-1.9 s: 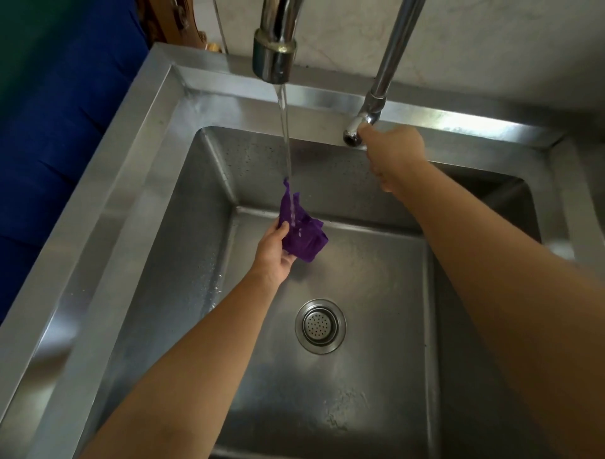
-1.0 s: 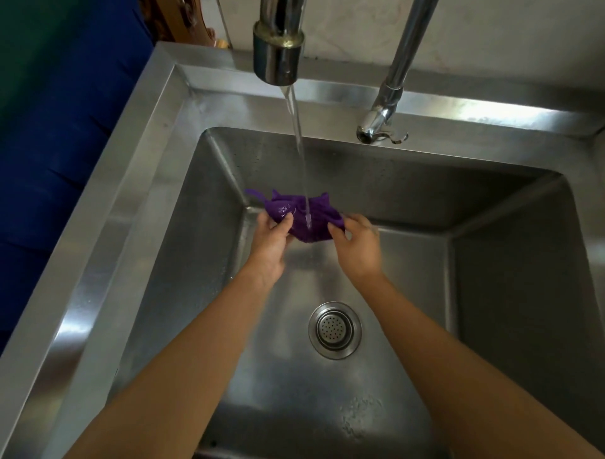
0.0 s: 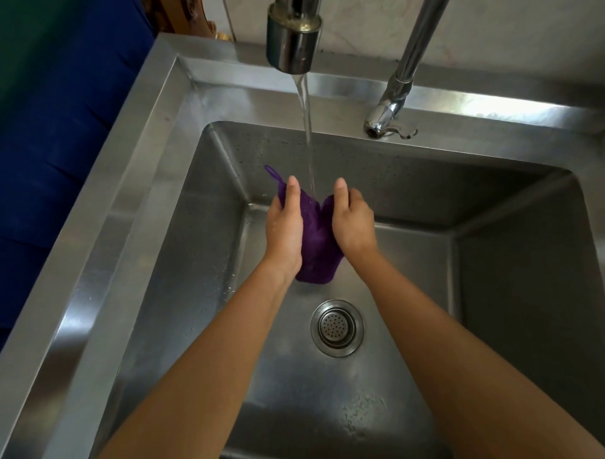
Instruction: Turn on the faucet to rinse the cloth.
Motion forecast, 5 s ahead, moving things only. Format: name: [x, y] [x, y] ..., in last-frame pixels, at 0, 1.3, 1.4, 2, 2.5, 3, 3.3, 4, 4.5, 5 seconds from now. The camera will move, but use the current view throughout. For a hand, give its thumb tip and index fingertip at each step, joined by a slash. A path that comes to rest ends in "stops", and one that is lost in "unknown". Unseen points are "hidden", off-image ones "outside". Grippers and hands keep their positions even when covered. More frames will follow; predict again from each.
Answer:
purple cloth: [318, 238] [309, 219] [300, 219] [311, 230] [309, 240] [319, 223] [317, 228] [314, 234] [311, 242] [300, 240]
left hand: [293, 178]/[308, 190] [294, 190]/[292, 179] [282, 189]/[288, 187] [292, 203]/[298, 208] [310, 209]/[315, 224] [303, 204]/[299, 209] [297, 214]/[290, 209] [299, 215]/[295, 213] [289, 225]/[293, 228] [297, 227]/[310, 237]
right hand: [340, 177]/[330, 200] [326, 209]/[310, 222] [321, 214]/[319, 209] [329, 191]/[320, 216] [309, 185]/[308, 207] [335, 196]/[331, 212] [333, 221]/[331, 206] [324, 212]/[322, 212] [333, 214]/[322, 224] [293, 227]/[305, 229]

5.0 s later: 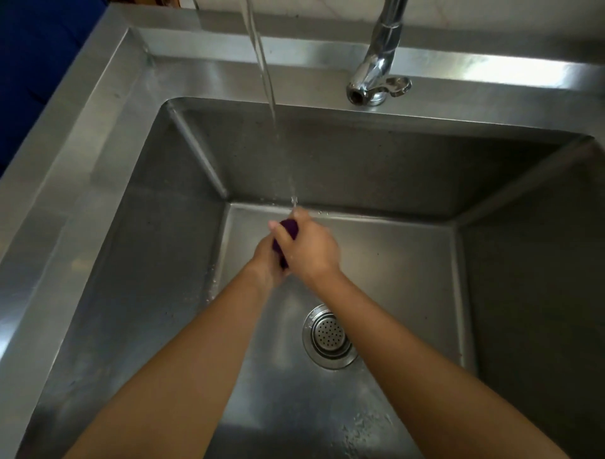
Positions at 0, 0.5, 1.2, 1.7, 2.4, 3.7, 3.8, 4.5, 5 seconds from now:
purple cloth: [285, 237] [288, 237] [279, 227] [302, 237] [301, 238] [299, 221] [302, 220] [314, 210] [315, 206]
left hand: [282, 223]/[297, 233] [288, 206]/[300, 216] [271, 200]/[286, 209] [293, 221]/[306, 236] [280, 207]/[293, 220] [271, 182]/[292, 206] [274, 178]/[289, 203] [302, 203]/[308, 200] [299, 198]/[309, 194]
right hand: [275, 220]/[289, 224] [299, 199]/[301, 202] [289, 207]/[288, 196] [304, 189]/[308, 210] [284, 209]/[298, 221] [304, 172]/[306, 195] [304, 175]/[301, 206] [433, 86]/[367, 128] [392, 86]/[364, 107]

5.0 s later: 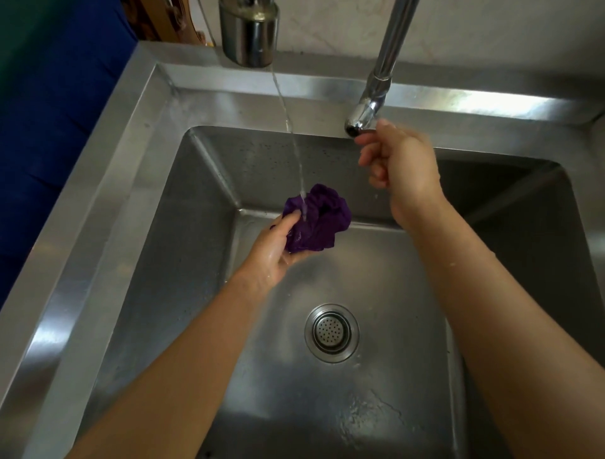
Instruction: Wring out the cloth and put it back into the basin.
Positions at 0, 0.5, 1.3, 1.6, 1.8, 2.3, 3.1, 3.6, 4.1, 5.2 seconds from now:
purple cloth: [317, 219] [314, 224] [302, 246] [302, 251] [299, 247] [301, 247] [296, 254] [300, 263] [297, 250] [297, 258]
left hand: [303, 212]/[311, 208] [298, 220]/[311, 214] [264, 221]/[293, 228] [295, 250]/[290, 228] [291, 245]/[285, 225] [302, 255]/[310, 233] [275, 228]/[299, 245] [268, 217]/[302, 250] [279, 214]/[296, 246] [272, 213]/[290, 246]
right hand: [382, 124]/[359, 141] [375, 147]/[344, 158] [319, 222]/[309, 217] [314, 241]/[309, 235] [315, 242]/[317, 221] [295, 266]/[299, 222] [284, 251]/[273, 219] [301, 223]/[302, 242] [304, 207]/[308, 228] [297, 221]/[306, 240]

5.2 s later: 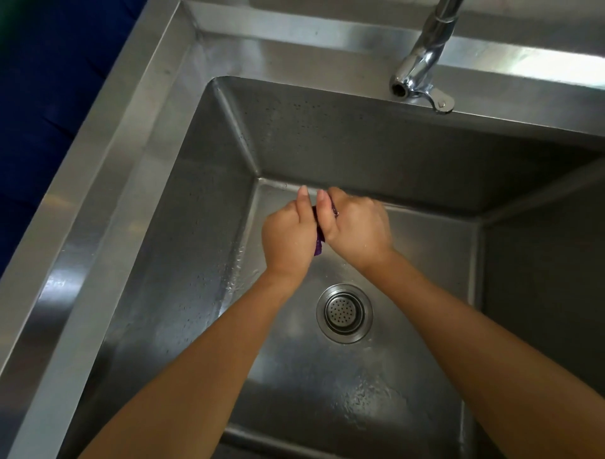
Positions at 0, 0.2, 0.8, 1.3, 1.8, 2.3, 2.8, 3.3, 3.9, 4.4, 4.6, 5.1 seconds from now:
purple cloth: [319, 232] [323, 228] [311, 210] [310, 210] [325, 213] [317, 214] [325, 222] [361, 220] [409, 233] [462, 269] [475, 280] outside
left hand: [295, 181]/[312, 218] [304, 183]/[313, 219] [302, 189]/[303, 199] [285, 171]/[312, 199] [301, 164]/[302, 199] [293, 190]/[304, 214] [296, 178]/[311, 212] [341, 168]/[331, 192] [389, 155]/[373, 194] [443, 252]/[445, 241] [485, 306]/[476, 250] outside
right hand: [323, 191]/[330, 213] [331, 186]/[329, 214] [317, 178]/[323, 166] [303, 172]/[321, 188] [333, 180]/[332, 211] [301, 215]/[299, 181] [333, 175]/[328, 199] [370, 174]/[350, 209] [434, 169]/[433, 240] [474, 240]/[475, 238] [508, 247]/[508, 243] outside

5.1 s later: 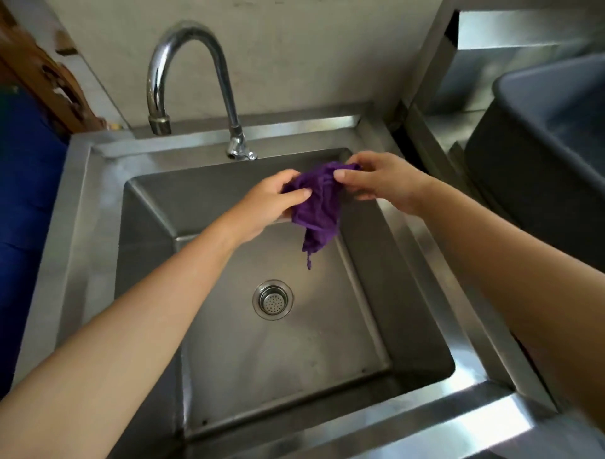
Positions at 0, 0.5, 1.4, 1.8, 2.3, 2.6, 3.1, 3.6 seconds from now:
purple cloth: [320, 204] [375, 169] outside outside outside outside outside outside
left hand: [309, 194]/[314, 189] [384, 106]/[408, 97] outside outside unknown
right hand: [333, 174]/[335, 177] [393, 103]/[369, 123] outside outside unknown

